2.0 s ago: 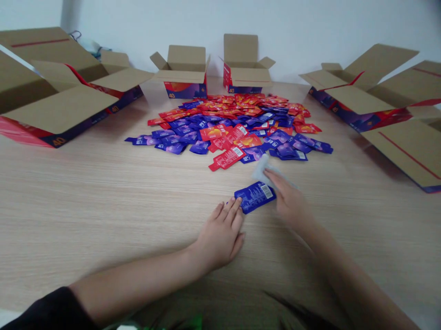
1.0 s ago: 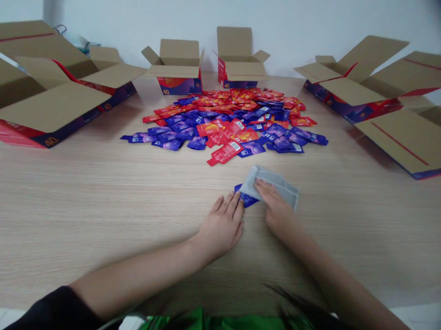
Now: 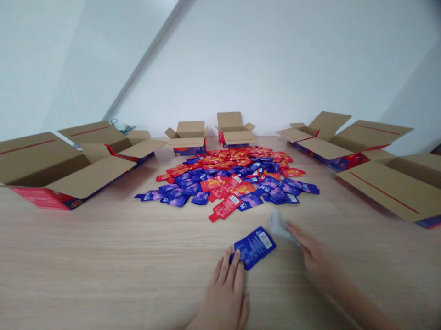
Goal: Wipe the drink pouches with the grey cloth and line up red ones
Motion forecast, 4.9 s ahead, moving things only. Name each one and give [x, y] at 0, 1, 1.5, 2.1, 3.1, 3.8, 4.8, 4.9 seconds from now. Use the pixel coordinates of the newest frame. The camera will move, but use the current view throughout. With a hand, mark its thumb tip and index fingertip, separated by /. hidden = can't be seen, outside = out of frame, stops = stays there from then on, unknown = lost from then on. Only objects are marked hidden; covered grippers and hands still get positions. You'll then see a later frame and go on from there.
grey cloth: [281, 226] [306, 194] [273, 220] [274, 220] [263, 251] stops
blue drink pouch: [254, 247] [241, 192] [243, 189] [238, 210] [233, 188] [238, 195] stops
left hand: [248, 301]/[248, 265] [236, 211]/[240, 199] [232, 201]/[237, 196] [175, 214]/[177, 202] [234, 195]/[236, 183] [231, 172]/[230, 169] [240, 169]/[238, 164] [239, 172]/[237, 167]
right hand: [306, 248]/[286, 227] [321, 212]/[309, 196] [285, 237]/[269, 224] [289, 235]/[271, 227] [281, 271]/[252, 263] [261, 265]/[251, 262] unknown

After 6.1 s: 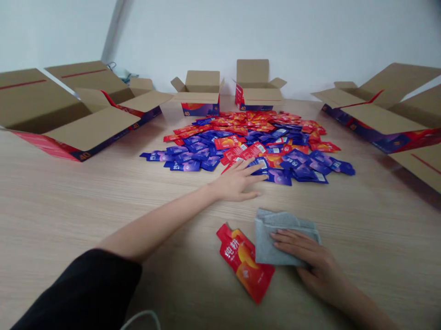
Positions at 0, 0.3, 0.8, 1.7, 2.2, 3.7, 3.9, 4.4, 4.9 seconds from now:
grey cloth: [285, 238] [287, 237] [286, 236] [246, 219] [271, 214] [281, 246] [279, 247] [293, 221] [272, 215]
blue drink pouch: [258, 166] [261, 153] [257, 165] stops
red drink pouch: [245, 262] [245, 262] [245, 262] [245, 238] [245, 226] hidden [247, 225] [256, 223] [249, 228]
left hand: [259, 197]/[267, 180] [263, 169]/[269, 159] [238, 193]/[251, 194] [229, 250]/[228, 228] [238, 256]/[235, 227] unknown
right hand: [302, 261]/[274, 245] [300, 260]/[274, 244] [302, 258]/[275, 242] [249, 236]/[229, 217] [268, 237]/[247, 212] [276, 221]/[280, 205] [275, 231]/[282, 201] [299, 227]/[287, 199] [259, 231]/[249, 212]

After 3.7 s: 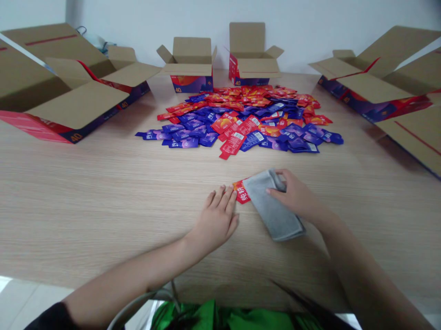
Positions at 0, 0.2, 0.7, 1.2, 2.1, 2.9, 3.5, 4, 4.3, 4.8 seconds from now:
grey cloth: [274, 204] [272, 204] [284, 184] [266, 182] [252, 194] [263, 183] [253, 192] [263, 180] [251, 190] [273, 177]
red drink pouch: hidden [245, 190] [252, 189] [246, 193] [261, 178] [243, 196] [260, 176] [244, 194] [259, 174] [247, 188]
right hand: [270, 185]/[273, 172] [269, 192]/[276, 167] [289, 188]/[280, 166] [255, 196]/[246, 181] [252, 205]/[241, 186] [258, 202]/[246, 183] [256, 205]/[243, 186] [259, 203]/[246, 182] [255, 207]/[242, 186] [263, 198]/[252, 178]

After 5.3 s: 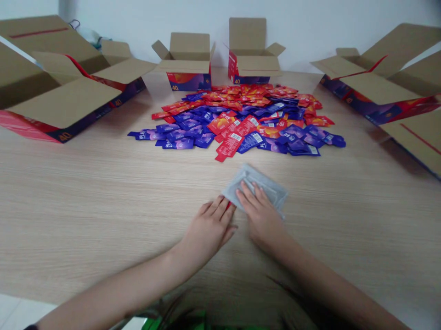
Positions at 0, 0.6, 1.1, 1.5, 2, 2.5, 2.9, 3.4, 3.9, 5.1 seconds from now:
grey cloth: [255, 192] [268, 182] [263, 175] [269, 185] [251, 193] [275, 185] [279, 183] [260, 185] [277, 186] [267, 201]
red drink pouch: [229, 205] [242, 193] [240, 192] [243, 197] [260, 177] [244, 193] [246, 191] [239, 200] [250, 197] [235, 193]
left hand: [233, 227]/[235, 205] [235, 226]/[235, 205] [234, 226]/[235, 203] [232, 223]/[235, 204] [225, 220]/[232, 207] [225, 222]/[234, 204] [225, 225]/[235, 203] [224, 226]/[235, 203] [228, 226]/[235, 203] [235, 235]/[235, 205]
right hand: [258, 205]/[244, 185] [261, 205]/[248, 183] [261, 192]/[247, 176] [264, 204]/[252, 185] [257, 214]/[240, 193] [264, 209]/[251, 185] [269, 206]/[256, 183] [264, 202]/[246, 182] [273, 211]/[256, 190] [263, 228]/[246, 204]

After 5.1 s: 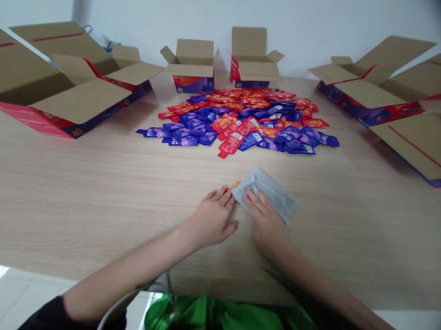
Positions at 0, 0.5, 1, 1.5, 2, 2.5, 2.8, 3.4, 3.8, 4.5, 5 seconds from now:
grey cloth: [265, 194] [262, 192] [268, 185] [275, 180] [251, 186] [272, 181] [264, 183] [260, 189] [263, 182] [262, 178] [270, 172]
red drink pouch: [235, 187] [238, 190] [242, 192] [247, 187] [261, 172] [244, 187] [238, 187] [236, 182] [238, 186] [241, 189] [245, 181]
right hand: [261, 219]/[245, 197] [265, 214]/[246, 193] [263, 207]/[247, 186] [264, 199]/[251, 179] [254, 204]/[238, 186] [266, 205]/[249, 185] [271, 210]/[248, 192] [270, 209]/[248, 191] [270, 205]/[249, 187] [261, 200]/[243, 182] [264, 195]/[246, 176]

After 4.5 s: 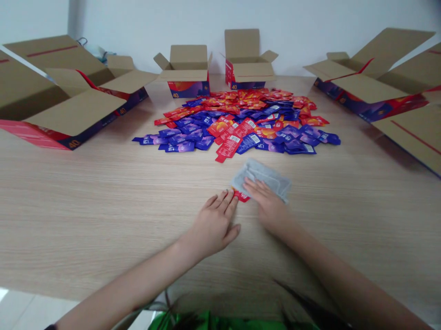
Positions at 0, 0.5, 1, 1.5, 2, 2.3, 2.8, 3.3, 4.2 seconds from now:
grey cloth: [262, 182] [270, 175] [255, 183] [279, 172] [283, 170] [284, 173] [263, 170] [249, 190] [259, 183]
red drink pouch: [241, 194] [245, 186] [246, 184] [247, 182] [254, 177] [247, 188] [247, 190] [243, 192] [235, 195]
left hand: [239, 227]/[238, 201] [237, 223]/[239, 200] [237, 220]/[239, 199] [246, 200]/[234, 188] [244, 183]/[243, 179] [243, 184]/[238, 182] [230, 220]/[235, 200] stops
right hand: [263, 205]/[243, 186] [266, 199]/[246, 179] [264, 202]/[241, 186] [278, 189]/[265, 173] [287, 186]/[274, 170] [286, 189]/[274, 173] [271, 192]/[261, 171] [249, 208]/[234, 189] [255, 205]/[238, 184]

